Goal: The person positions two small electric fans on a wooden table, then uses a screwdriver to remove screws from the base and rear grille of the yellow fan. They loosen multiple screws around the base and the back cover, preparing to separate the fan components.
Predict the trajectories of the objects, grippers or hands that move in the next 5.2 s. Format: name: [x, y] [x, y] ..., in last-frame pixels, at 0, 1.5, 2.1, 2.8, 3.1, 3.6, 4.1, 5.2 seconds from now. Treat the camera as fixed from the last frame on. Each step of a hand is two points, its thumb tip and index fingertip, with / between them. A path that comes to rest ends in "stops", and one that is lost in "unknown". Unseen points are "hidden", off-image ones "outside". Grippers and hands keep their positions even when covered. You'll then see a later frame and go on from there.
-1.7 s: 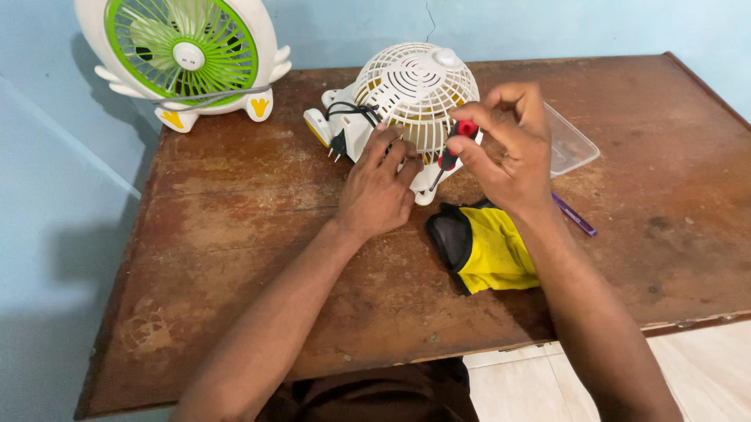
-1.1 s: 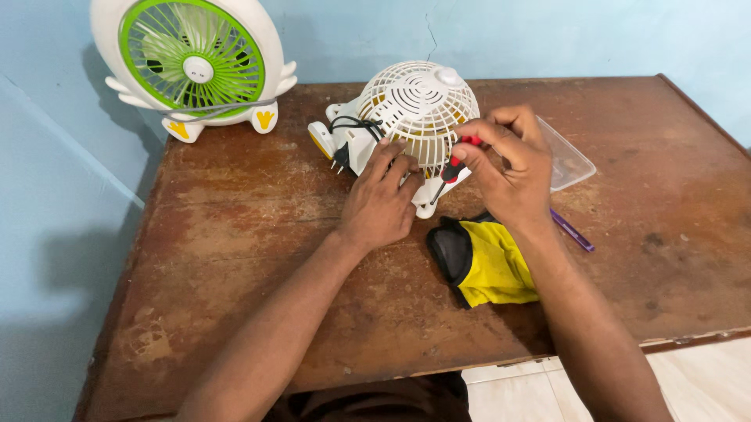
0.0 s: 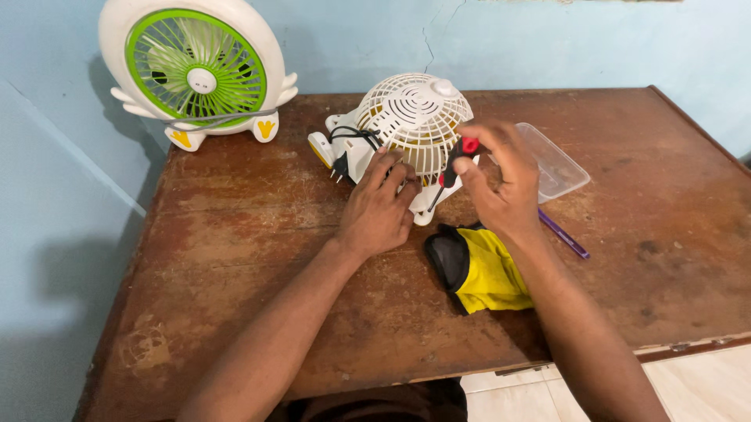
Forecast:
red and black screwdriver: [453, 169] [463, 168] [463, 170] [487, 162] [520, 157] [540, 153] [550, 152] [608, 161]
left hand: [405, 209]/[413, 187] [410, 210]/[414, 190] [418, 220]/[418, 198] [419, 215]/[420, 196] [424, 214]/[427, 204] [422, 203]/[424, 195] [440, 203]/[425, 188] [492, 153]/[500, 136]
right hand: [456, 158]/[461, 131] [485, 155]/[480, 126] [466, 160]/[478, 130] [499, 142]/[511, 116] [545, 123]/[551, 113] [565, 118]/[574, 108] [573, 118]/[582, 108] [643, 119]/[643, 109]

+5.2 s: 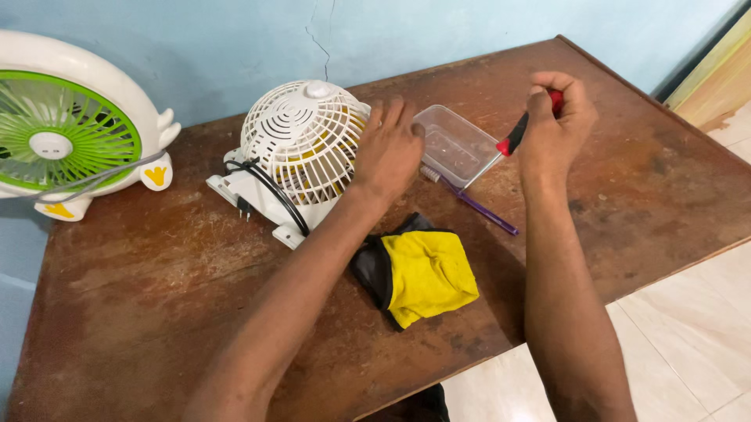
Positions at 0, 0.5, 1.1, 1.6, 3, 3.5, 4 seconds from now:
white and yellow fan: [300, 148] [313, 148] stops
red and black screwdriver: [514, 137] [441, 132] [385, 156] [363, 169] stops
left hand: [402, 149]/[407, 129] [363, 173]/[334, 109] [345, 196]/[341, 127] [349, 199]/[325, 119] stops
right hand: [537, 87]/[534, 77] [459, 100]/[484, 82] [387, 141]/[409, 111] [353, 163]/[373, 137] [359, 148]/[364, 133] [357, 154]/[363, 136] [392, 156]/[382, 148]

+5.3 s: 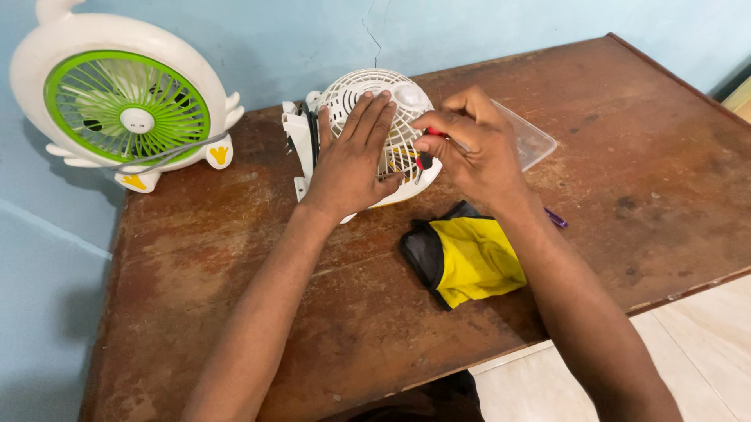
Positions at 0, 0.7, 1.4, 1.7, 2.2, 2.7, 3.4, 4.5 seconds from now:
right hand: [415, 145]/[415, 122] [428, 136]/[421, 105] [434, 131]/[423, 110] [409, 141]/[415, 111] [405, 158]/[408, 127] [424, 133]/[410, 104] [406, 143]/[416, 115] [422, 130]/[418, 105]

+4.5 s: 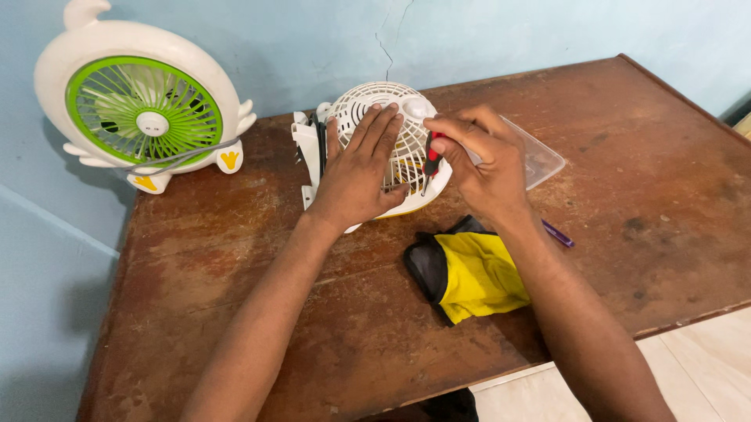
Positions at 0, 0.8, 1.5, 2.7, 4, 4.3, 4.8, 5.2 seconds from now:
left hand: [403, 192]/[396, 116] [402, 193]/[394, 118] [401, 192]/[392, 116] [400, 184]/[389, 123] stops
right hand: [430, 144]/[427, 120] [431, 152]/[428, 126] [434, 145]/[436, 128] [426, 144]/[425, 125] [428, 143]/[422, 121] [438, 139]/[421, 117] [428, 144]/[412, 131] [436, 139]/[427, 122]

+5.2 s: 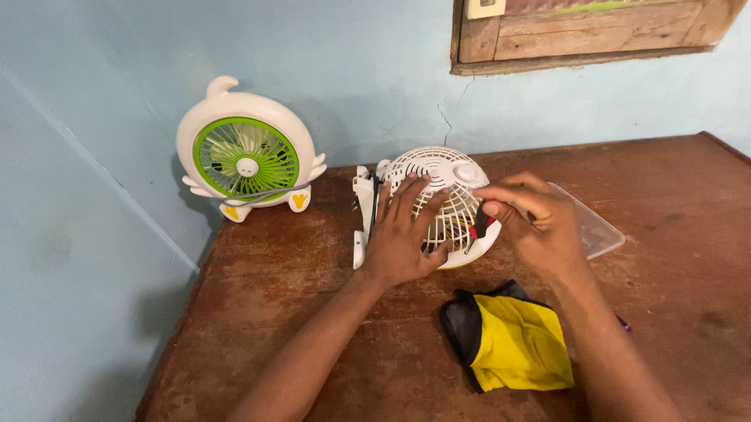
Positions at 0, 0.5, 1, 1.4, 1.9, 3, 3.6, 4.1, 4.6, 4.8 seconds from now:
right hand: [486, 208]/[479, 193] [467, 224]/[469, 204] [473, 212]/[469, 188] [481, 210]/[475, 184] [481, 219]/[472, 194] [487, 213]/[477, 193] [464, 227]/[472, 197] [474, 218]/[479, 192] [466, 215]/[476, 186] [482, 211]/[482, 182]

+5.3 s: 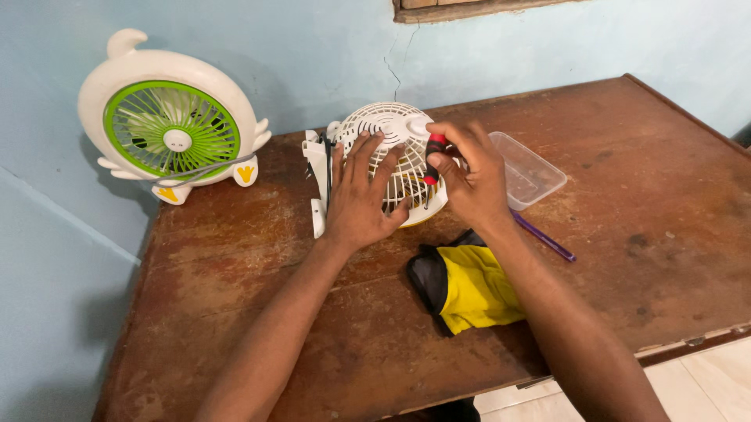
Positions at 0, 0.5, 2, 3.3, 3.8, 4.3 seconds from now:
red and black screwdriver: [433, 168] [429, 172] [418, 185] stops
left hand: [405, 200]/[397, 147] [406, 200]/[398, 147] [390, 210]/[399, 147] stops
right hand: [427, 157]/[430, 125] [428, 165]/[425, 136] [425, 179]/[416, 154] [415, 173]/[412, 142] [405, 182]/[408, 150] [409, 180]/[405, 149]

